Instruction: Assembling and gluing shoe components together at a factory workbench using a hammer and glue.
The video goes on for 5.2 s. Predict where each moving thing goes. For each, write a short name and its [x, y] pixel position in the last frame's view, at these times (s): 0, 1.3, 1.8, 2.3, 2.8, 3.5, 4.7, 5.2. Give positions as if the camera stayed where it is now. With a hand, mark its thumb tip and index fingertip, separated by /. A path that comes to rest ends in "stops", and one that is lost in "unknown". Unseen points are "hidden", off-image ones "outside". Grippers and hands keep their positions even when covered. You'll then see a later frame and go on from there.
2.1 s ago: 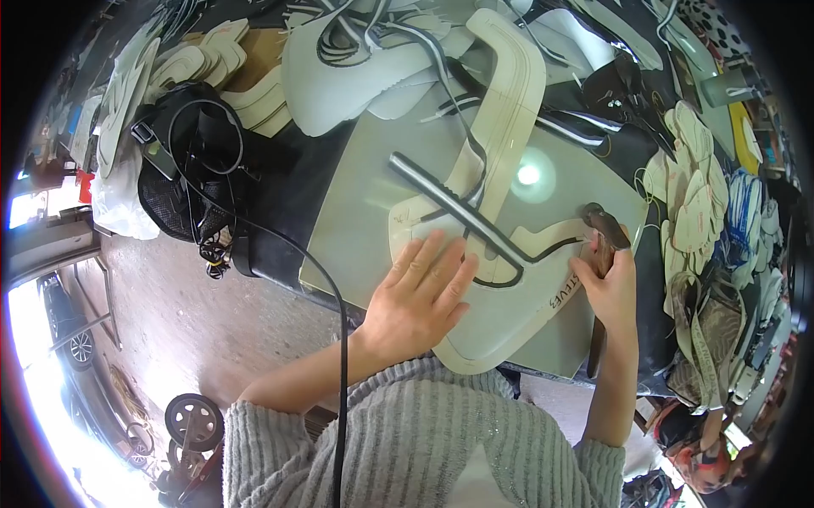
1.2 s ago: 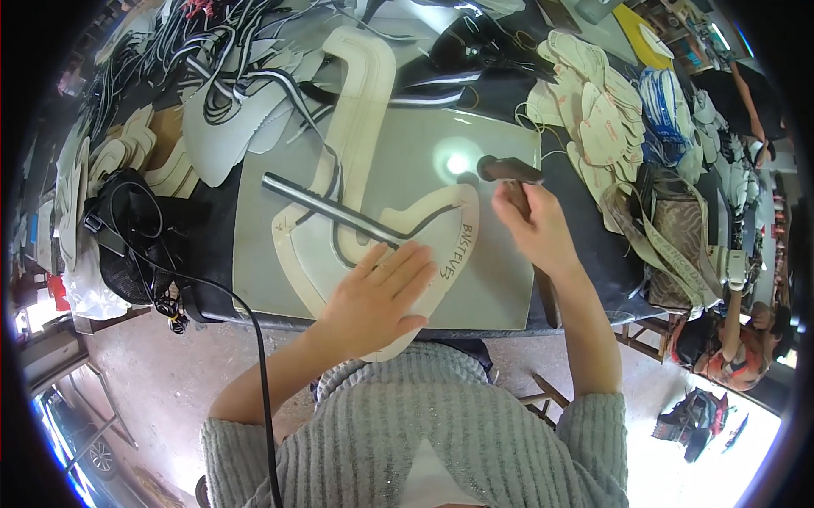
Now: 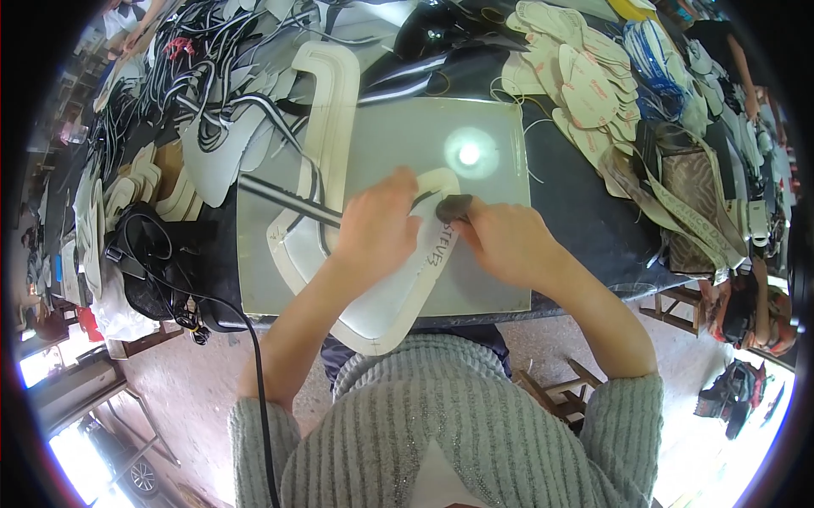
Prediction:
wooden-handled hammer: [509, 235] [515, 202] [512, 212] [510, 212] [503, 222] [493, 214] [495, 220] [501, 219]
left hand: [415, 219]/[409, 190] [412, 228]/[424, 206] [410, 230]/[417, 207] [410, 237]/[424, 207] [411, 233]/[421, 205] [408, 235]/[418, 213] [407, 238]/[412, 218] [405, 239]/[410, 218]
right hand: [461, 224]/[481, 223] [452, 197]/[475, 193] [452, 205]/[470, 197] [449, 200]/[473, 199] [443, 206]/[468, 205] [436, 199]/[465, 201] [430, 205]/[458, 209] [438, 205]/[468, 207]

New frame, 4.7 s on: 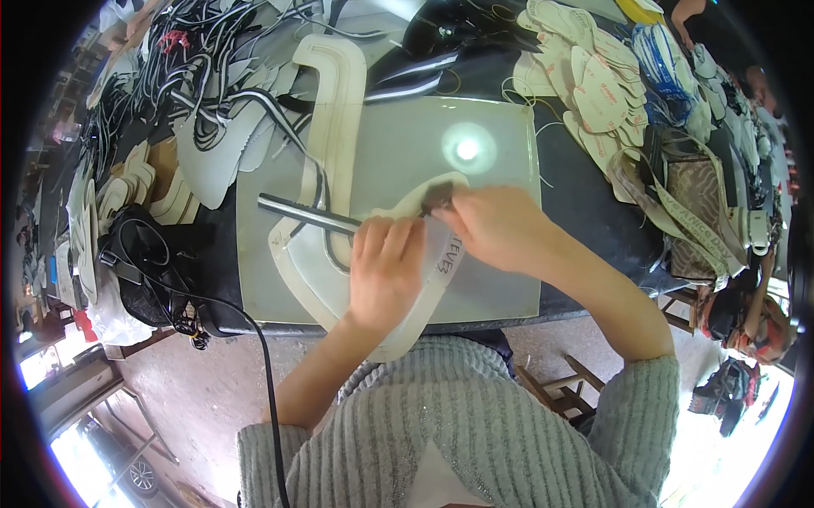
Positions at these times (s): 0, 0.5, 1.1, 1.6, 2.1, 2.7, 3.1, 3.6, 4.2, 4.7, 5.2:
wooden-handled hammer: [506, 227] [512, 227] [511, 235] [509, 221] [519, 239] [607, 208] [586, 232] stops
white shoe upper with striped strap: [378, 282] [377, 283] [377, 284] [375, 282] [376, 282] [383, 275] [377, 280] [376, 274] [379, 300] [386, 299] [384, 290]
left hand: [414, 244]/[420, 224] [413, 245]/[418, 224] [413, 244]/[419, 224] [410, 245]/[415, 228] [410, 247]/[415, 228] [407, 237]/[405, 228] [412, 238]/[405, 229] [422, 222]/[413, 217] [394, 213]/[389, 197] [424, 249]/[395, 223] [424, 255]/[404, 223]
right hand: [440, 211]/[467, 215] [448, 211]/[477, 212] [443, 215]/[467, 217] [446, 194]/[472, 195] [452, 225]/[478, 224] [584, 177]/[595, 158] [492, 221]/[509, 182] [462, 219]/[474, 181] [465, 213]/[473, 180] [460, 217]/[469, 182] [459, 217]/[469, 182]

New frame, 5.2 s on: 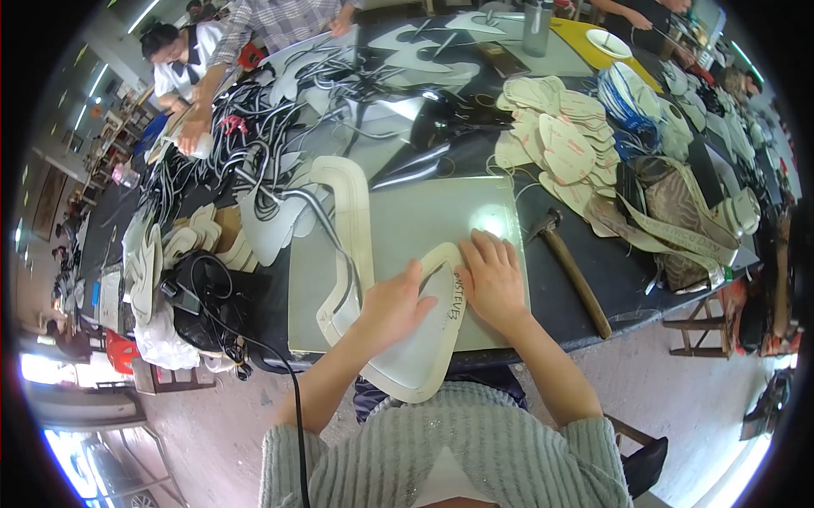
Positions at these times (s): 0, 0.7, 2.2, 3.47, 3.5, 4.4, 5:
white shoe upper with striped strap: [404, 333] [463, 290] [475, 181] [487, 194] [480, 193] [421, 272] [421, 272]
plastic glue squeeze bottle: [200, 144] [200, 144] [197, 182] [666, 247] [663, 241] [537, 231] [514, 233]
left hand: [434, 299]/[417, 275] [418, 253]/[404, 203] [203, 169]/[179, 183] [463, 170]/[439, 142] [463, 166]/[440, 144] [394, 263]/[387, 241] [394, 265]/[385, 243]
right hand: [461, 269]/[466, 241] [476, 286]/[472, 259] [465, 259]/[487, 222] [651, 273]/[718, 242] [644, 262]/[711, 232] [532, 239]/[567, 222] [504, 241]/[545, 213]

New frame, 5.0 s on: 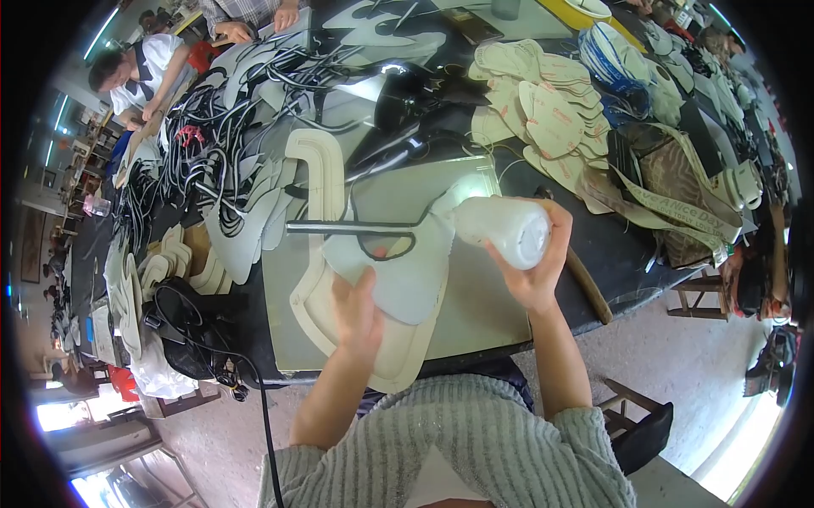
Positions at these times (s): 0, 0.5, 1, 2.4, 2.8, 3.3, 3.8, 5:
white shoe upper with striped strap: [402, 273] [400, 274] [408, 221] [544, 165] stops
plastic glue squeeze bottle: [502, 227] [511, 230] [638, 225] [437, 111] [439, 120] stops
small clear plastic scrap: hidden hidden hidden hidden hidden [197, 153] [307, 43] [443, 62]
left hand: [372, 267]/[361, 243] [371, 269]/[359, 244] [367, 203]/[354, 160] [461, 140]/[422, 120] [426, 131]/[398, 101] [207, 157]/[198, 153] [299, 52]/[301, 40] [435, 62]/[441, 50]
right hand: [492, 234]/[536, 199] [493, 236]/[544, 204] [661, 241]/[646, 209] [548, 242]/[517, 225] [540, 248]/[526, 225] [507, 272]/[518, 241] [492, 273]/[502, 236] [484, 266]/[489, 231]

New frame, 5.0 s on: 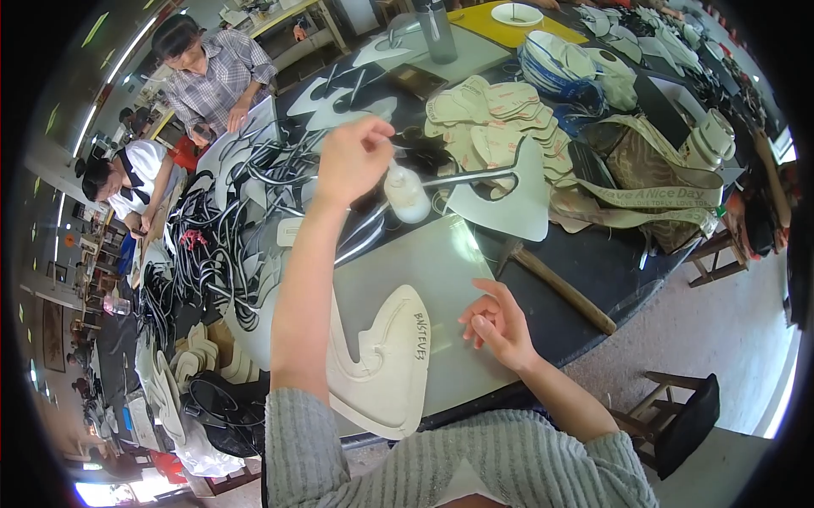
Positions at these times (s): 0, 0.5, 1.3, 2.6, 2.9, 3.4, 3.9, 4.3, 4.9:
white shoe upper with striped strap: [511, 207] [511, 207] [523, 212] [431, 57] [431, 57] hidden hidden hidden hidden
plastic glue squeeze bottle: [406, 193] [406, 193] [406, 193] [406, 193] [406, 193] [407, 191] [537, 190] [649, 201] [661, 202]
white shoe upper with dark trim: hidden hidden hidden [484, 280] [496, 320] [506, 323] [506, 323] [506, 323] [441, 298]
small clear plastic scrap: [387, 145] [382, 146] [382, 146] [382, 146] [382, 146] [394, 149] [373, 195] [357, 230] [338, 277]
left hand: [383, 143]/[386, 129] [390, 160]/[355, 122] [473, 198]/[444, 173] [448, 206]/[429, 178] [407, 239]/[401, 221] [397, 155]/[393, 144] [379, 190]/[374, 182] [379, 271]/[362, 259] [416, 298]/[404, 278]
right hand: [474, 318]/[473, 284] [465, 320]/[470, 283] [466, 327]/[471, 293] [498, 247]/[492, 242] [514, 264]/[510, 233] [536, 269]/[522, 259] [604, 193]/[552, 170] [658, 218]/[647, 182] [687, 222]/[686, 172]

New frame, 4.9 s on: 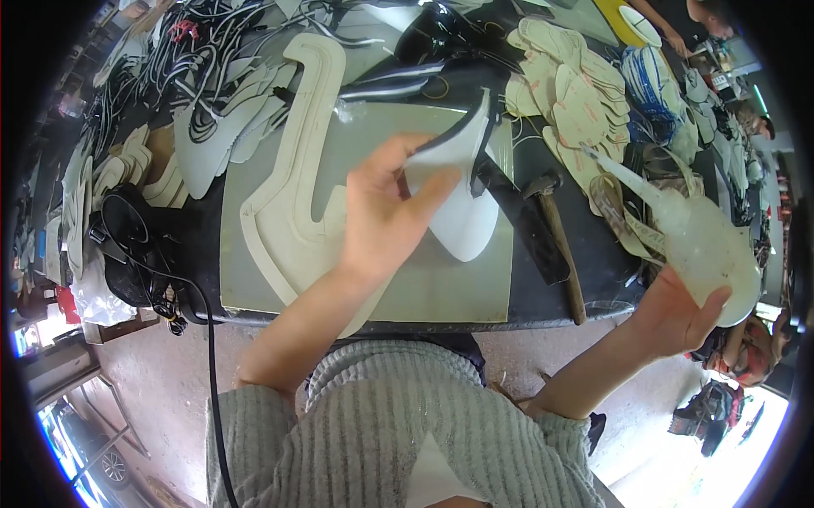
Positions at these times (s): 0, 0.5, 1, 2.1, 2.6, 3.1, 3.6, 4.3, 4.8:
plastic glue squeeze bottle: [702, 248] [659, 226] [632, 248] [662, 278] [648, 251] [623, 211] [641, 205] [634, 208] [628, 220]
white shoe upper with dark trim: [455, 190] [456, 181] [461, 176] [426, 184] [408, 184] [409, 182] [400, 194] [381, 204] [411, 206]
left hand: [453, 170]/[449, 141] [478, 142]/[478, 124] [484, 132]/[490, 137] [439, 150]/[462, 135] [412, 160]/[435, 148] [390, 97]/[425, 106] [364, 138]/[404, 125] [347, 158]/[388, 145] [371, 105]/[413, 106]
right hand: [727, 280]/[738, 246] [684, 274]/[717, 221] [663, 290]/[705, 250] [686, 319]/[719, 277] [679, 291]/[715, 256] [652, 245]/[669, 201] [678, 237]/[689, 199] [668, 238]/[675, 202] [655, 246]/[668, 198]

